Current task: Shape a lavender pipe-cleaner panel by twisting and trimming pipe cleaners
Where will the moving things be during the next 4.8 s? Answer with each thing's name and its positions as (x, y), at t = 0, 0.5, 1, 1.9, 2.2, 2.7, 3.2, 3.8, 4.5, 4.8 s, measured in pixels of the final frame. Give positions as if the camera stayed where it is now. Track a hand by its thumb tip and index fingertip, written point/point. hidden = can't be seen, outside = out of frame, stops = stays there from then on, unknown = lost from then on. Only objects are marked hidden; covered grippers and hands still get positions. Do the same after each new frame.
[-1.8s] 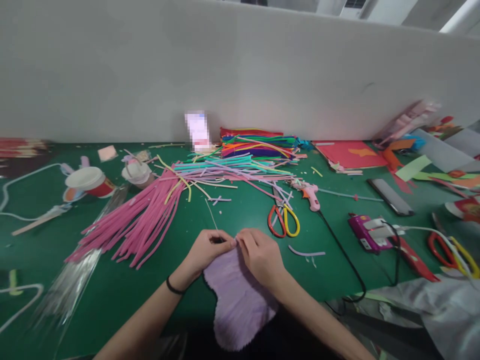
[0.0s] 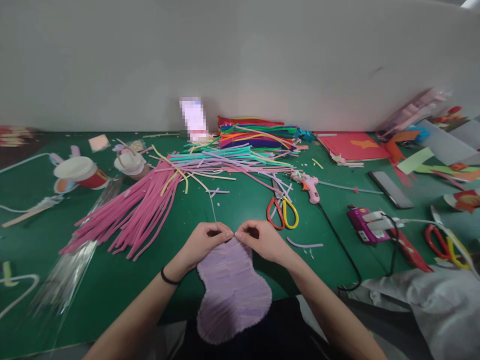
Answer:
lavender pipe-cleaner panel: (233, 290) (233, 288) (232, 291) (226, 279) (226, 277) (225, 279) (229, 283) (232, 286) (232, 283) (233, 281)
left hand: (234, 235)/(232, 242) (234, 234)/(232, 241) (234, 234)/(233, 240) (229, 232)/(225, 228) (226, 228)/(224, 226) (226, 230)/(225, 230) (229, 233)/(230, 232) (231, 239)/(232, 227) (231, 235)/(233, 231) (228, 228)/(228, 233)
right hand: (236, 235)/(237, 239) (247, 222)/(237, 235) (240, 236)/(240, 240) (232, 235)/(234, 237) (234, 233)/(233, 234) (232, 235)/(228, 233) (228, 248)/(228, 234) (228, 248)/(229, 237) (230, 243)/(230, 231) (233, 239)/(235, 233)

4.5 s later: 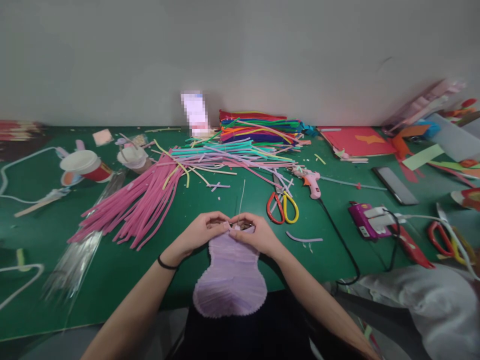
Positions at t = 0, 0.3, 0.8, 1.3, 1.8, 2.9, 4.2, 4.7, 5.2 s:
lavender pipe-cleaner panel: (231, 274) (232, 272) (232, 271) (229, 270) (229, 272) (230, 274) (237, 266) (237, 266) (230, 225)
left hand: (230, 227)/(232, 224) (228, 221)/(228, 226) (227, 220)/(225, 223) (227, 219)/(226, 221) (226, 221)/(224, 222) (228, 224)/(228, 225) (232, 224)/(232, 226) (232, 225)/(232, 222) (218, 197)/(221, 195)
right hand: (230, 235)/(229, 224) (232, 232)/(235, 226) (232, 229)/(235, 232) (234, 228)/(235, 232) (236, 227)/(236, 234) (228, 235)/(230, 233) (236, 223)/(236, 224) (235, 226)/(236, 224) (234, 212)/(232, 207)

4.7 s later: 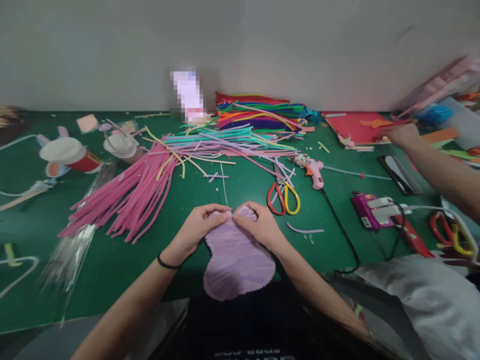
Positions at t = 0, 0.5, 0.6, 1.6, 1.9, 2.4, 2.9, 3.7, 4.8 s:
lavender pipe-cleaner panel: (236, 258) (228, 218) (227, 192) (209, 165) (209, 165) (207, 164) (210, 166) (213, 165) (209, 164)
left hand: (231, 217)/(231, 213) (215, 189)/(219, 186) (199, 171)/(213, 175) (219, 182)/(212, 168) (223, 185)/(214, 171) stops
right hand: (234, 218)/(234, 216) (232, 204)/(231, 199) (235, 188)/(234, 183) (241, 186)/(238, 191) (243, 186)/(241, 192) (244, 183)/(243, 186) (240, 189)/(244, 193) (238, 191)/(235, 189) (247, 184)/(243, 185)

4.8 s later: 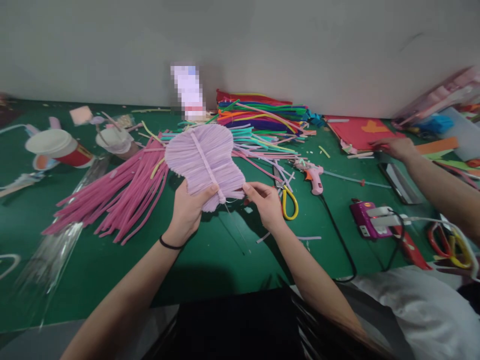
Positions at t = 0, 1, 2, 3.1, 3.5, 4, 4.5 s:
lavender pipe-cleaner panel: (205, 165) (205, 165) (238, 162) (242, 156) stops
left hand: (218, 187)/(208, 173) (219, 187)/(210, 172) (229, 195)/(229, 196) (220, 187)/(222, 186) (222, 189)/(220, 195) (226, 192)/(222, 197) (224, 191)/(223, 190)
right hand: (244, 187)/(240, 188) (241, 188)/(240, 193) (238, 189)/(240, 184) (239, 191)/(242, 182) (243, 188)/(246, 179) stops

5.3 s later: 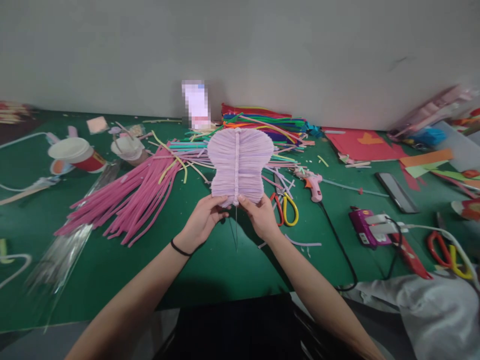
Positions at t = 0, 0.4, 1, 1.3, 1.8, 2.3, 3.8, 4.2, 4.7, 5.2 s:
lavender pipe-cleaner panel: (239, 166) (245, 165) (241, 170) (237, 172) (234, 174) (230, 180) (233, 252) (235, 255) (234, 251) (233, 252)
left hand: (229, 198)/(230, 195) (217, 188)/(223, 188) (228, 197)/(228, 195) (234, 205)/(233, 202) (231, 200)/(233, 203) (211, 182)/(224, 198) (234, 214)/(232, 218) (235, 216)/(233, 223) (230, 210)/(229, 213) (227, 209)/(221, 216)
right hand: (240, 198)/(243, 186) (246, 194)/(248, 186) (250, 190)/(251, 183) (248, 192)/(248, 185) (247, 192)/(248, 182) (242, 193)/(238, 186) (235, 218)/(235, 222) (238, 219)/(240, 226) (240, 216)/(238, 220) (283, 203)/(281, 207)

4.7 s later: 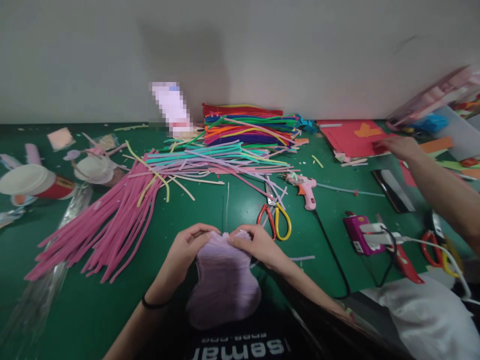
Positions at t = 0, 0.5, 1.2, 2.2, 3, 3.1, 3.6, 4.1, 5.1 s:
short curved lavender pipe cleaner: (301, 258) (301, 258) (274, 243) (254, 216) stops
short straight lavender pipe cleaner: hidden hidden hidden (293, 196) (240, 237) (240, 238) (234, 241) stops
left hand: (217, 235)/(218, 235) (215, 234)/(209, 239) (220, 236)/(216, 237) (223, 236)/(216, 238) (226, 244)/(218, 243) (225, 244)/(218, 244) (226, 242)/(226, 237) (225, 237)/(222, 233) (224, 236)/(222, 225)
right hand: (229, 240)/(228, 241) (274, 224)/(272, 225) (281, 248)/(279, 249) (308, 202)/(306, 202) (259, 233)/(258, 237) (258, 234)/(257, 239) (243, 240)/(241, 242) (248, 243)/(246, 245) (252, 247)/(249, 247)

